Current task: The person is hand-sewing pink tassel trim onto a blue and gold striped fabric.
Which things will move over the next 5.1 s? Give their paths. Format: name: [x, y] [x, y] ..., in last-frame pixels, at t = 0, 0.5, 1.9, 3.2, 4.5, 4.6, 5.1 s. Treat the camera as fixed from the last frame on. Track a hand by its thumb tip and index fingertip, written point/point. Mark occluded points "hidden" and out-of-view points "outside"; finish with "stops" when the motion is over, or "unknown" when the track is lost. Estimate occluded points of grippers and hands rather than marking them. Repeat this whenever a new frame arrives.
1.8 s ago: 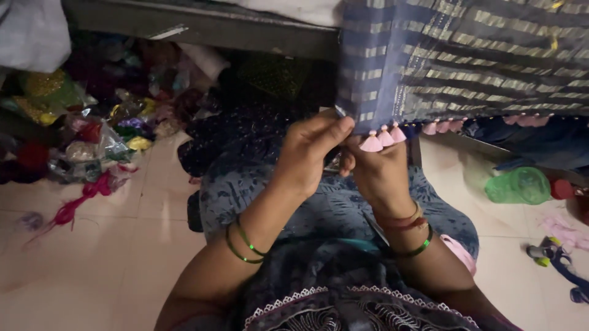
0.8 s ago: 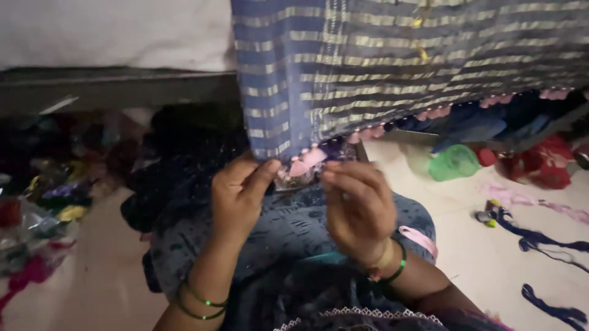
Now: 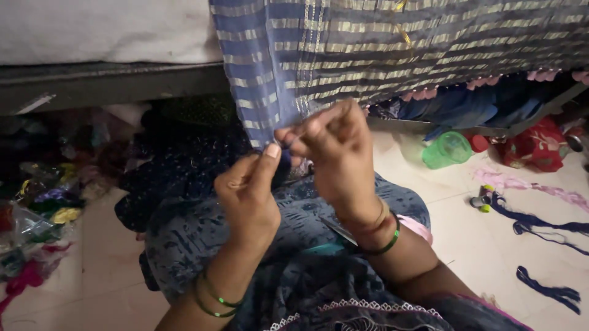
blue and gold striped fabric: [359, 51] [359, 63] [342, 71] [327, 84] [335, 62] [340, 58] [332, 64]
teal plastic comb: [327, 248] [327, 248] [327, 248] [327, 248] [307, 164] [316, 128] [308, 150]
navy thread bundle: [283, 161] [283, 145] [260, 162] [271, 158] [254, 140] [247, 127] [255, 137]
left hand: [275, 151]/[281, 170] [273, 140]/[281, 160] [250, 159]/[249, 154] [256, 131]/[242, 120] [259, 113]/[262, 120] stops
right hand: [313, 123]/[322, 123] [320, 113]/[332, 105] [270, 144]/[279, 153] [275, 134]/[263, 145] [324, 159]/[315, 143] [322, 125]/[313, 118] [326, 139]/[306, 132]

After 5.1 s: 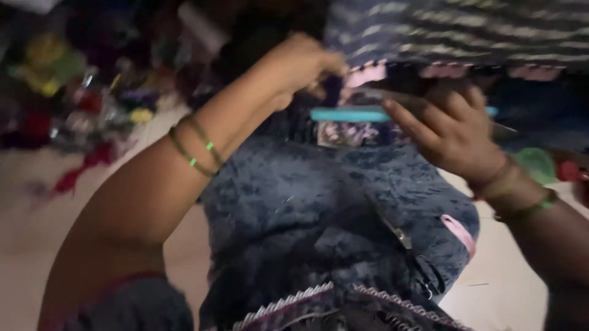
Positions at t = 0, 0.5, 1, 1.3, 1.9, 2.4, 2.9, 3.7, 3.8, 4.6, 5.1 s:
blue and gold striped fabric: [451, 28] [412, 52] [432, 33] [465, 20] [480, 27] [478, 24] [475, 26] [473, 30] [480, 29] [468, 33] [467, 25]
teal plastic comb: [391, 114] [384, 96] [314, 202] [319, 215] stops
navy thread bundle: [331, 89] [343, 73] [330, 109] [334, 116] [338, 135] [318, 129] [327, 126] [343, 122] [349, 128] [346, 111] [346, 106]
left hand: [343, 69]/[345, 76] [355, 57]/[344, 69] [341, 86]/[340, 99] [340, 106]/[344, 110] [347, 106]/[344, 121] [337, 104]/[335, 104] [345, 102]/[350, 109] [335, 99]/[341, 107] [347, 105]/[350, 113] [343, 94]/[347, 102] [343, 86]/[352, 91]
right hand: [407, 113]/[390, 98] [413, 90]/[394, 79] [347, 201]/[332, 188] [378, 93]/[355, 88] [349, 114]/[336, 122] [493, 51]/[466, 63] [366, 120]/[367, 117] [523, 143]/[526, 138] [415, 143]/[412, 123] [427, 159]/[431, 122] [395, 161]/[394, 143]

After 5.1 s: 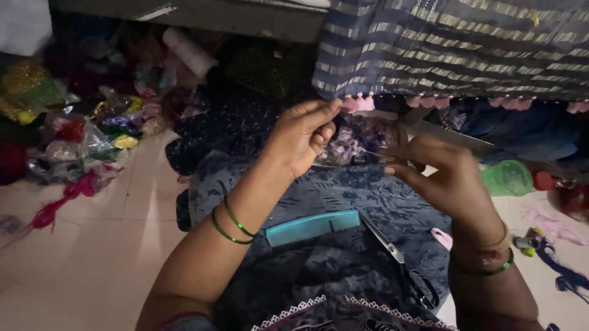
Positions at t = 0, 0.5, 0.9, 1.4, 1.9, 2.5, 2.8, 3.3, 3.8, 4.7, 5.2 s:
blue and gold striped fabric: [446, 46] [482, 44] [491, 38] [494, 42] [477, 47] [471, 57] [482, 53] [465, 49] [473, 52] [461, 48] [458, 60]
navy thread bundle: [339, 122] [331, 144] [318, 146] [306, 137] [309, 143] [311, 145] [318, 142] [313, 142] [322, 144] [319, 143] [319, 127]
left hand: [335, 103]/[344, 108] [339, 119]/[345, 122] [332, 124]/[333, 119] [311, 107]/[314, 101] [316, 118]/[320, 110] [315, 118]/[316, 115] [316, 116]/[307, 110] [319, 116]/[321, 109] [321, 119]/[319, 108] [324, 119]/[319, 110] [302, 92]/[304, 98]
right hand: [388, 173]/[386, 155] [376, 102]/[372, 94] [352, 104]/[346, 98] [312, 74]/[315, 71] [321, 114]/[326, 95] [357, 126]/[343, 119] [317, 92]/[317, 81] [336, 120]/[337, 107] [354, 125]/[333, 110] [338, 111]/[334, 114] [340, 115]/[336, 114]

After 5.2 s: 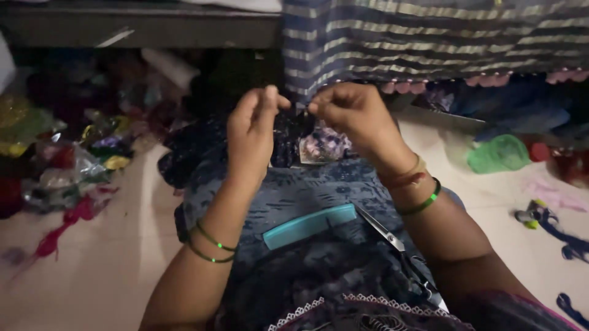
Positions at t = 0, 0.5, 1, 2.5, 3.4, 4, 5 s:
blue and gold striped fabric: [428, 37] [442, 25] [442, 22] [433, 24] [426, 31] [405, 35] [428, 28]
navy thread bundle: [296, 124] [297, 137] [306, 134] hidden [296, 135] hidden [296, 137]
left hand: [271, 91]/[276, 96] [293, 114]/[286, 108] [312, 123]/[308, 120] [297, 114]/[293, 111] [314, 133]/[309, 124] [295, 104]/[316, 79] [294, 109]/[294, 111]
right hand: [316, 109]/[313, 108] [316, 111]/[316, 110] [317, 107]/[318, 102] [311, 116]/[304, 103] [321, 120]/[315, 117] [317, 118]/[317, 111] [322, 122]/[315, 113]

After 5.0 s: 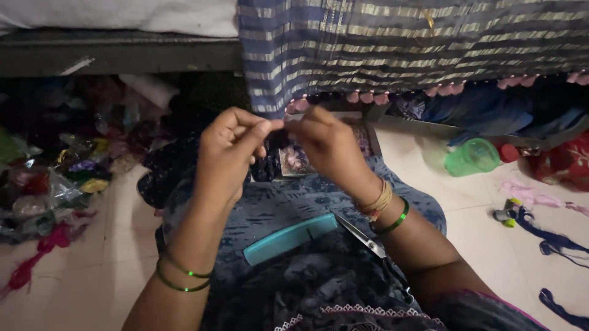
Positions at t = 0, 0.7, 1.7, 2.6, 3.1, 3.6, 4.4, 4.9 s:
blue and gold striped fabric: [387, 44] [388, 41] [374, 50] [360, 55] [360, 55] [360, 55] [325, 42] [348, 31]
black-handled scissors: [379, 250] [379, 250] [379, 250] [379, 250] [379, 250] [406, 276] [323, 174] [373, 152]
navy thread bundle: [271, 152] [267, 157] hidden [284, 129] [275, 123] [266, 117] [252, 128] [266, 122]
left hand: [268, 124]/[268, 126] [266, 128]/[268, 127] [285, 133]/[281, 128] [280, 133]/[276, 131] [267, 129]/[261, 132] [260, 107]/[254, 109] [238, 109]/[232, 112] [269, 103]/[273, 105]
right hand: [296, 135]/[289, 127] [281, 127]/[270, 118] [326, 117]/[329, 101] [300, 144]/[300, 139] [394, 242]/[388, 235] [419, 288]/[408, 273] [353, 210]/[361, 203] [392, 190]/[404, 164]

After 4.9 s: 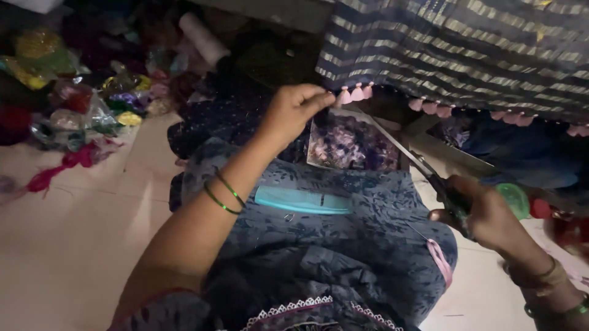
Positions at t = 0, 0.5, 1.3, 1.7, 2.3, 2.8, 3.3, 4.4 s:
blue and gold striped fabric: [456, 51] [446, 47] [453, 66] [453, 66] [453, 66] [434, 89] [432, 82] [442, 75]
black-handled scissors: [431, 175] [368, 131] [410, 175] [384, 214] hidden hidden hidden hidden
navy thread bundle: [322, 117] [323, 118] [310, 130] [343, 137] [410, 166] [335, 179] [350, 177] [361, 177]
left hand: [333, 100]/[333, 102] [327, 109]/[333, 113] [311, 117]/[314, 120] [336, 118]/[347, 120] [317, 137]/[309, 81] [335, 110]/[332, 108] [335, 109]/[340, 100] [329, 138]/[321, 114]
right hand: [425, 218]/[443, 196] [395, 180]/[406, 144] [424, 206]/[425, 190] [385, 238]/[382, 230] [413, 171]/[419, 168] [348, 176]/[357, 173] [344, 191]/[347, 188] [387, 179]/[392, 176]

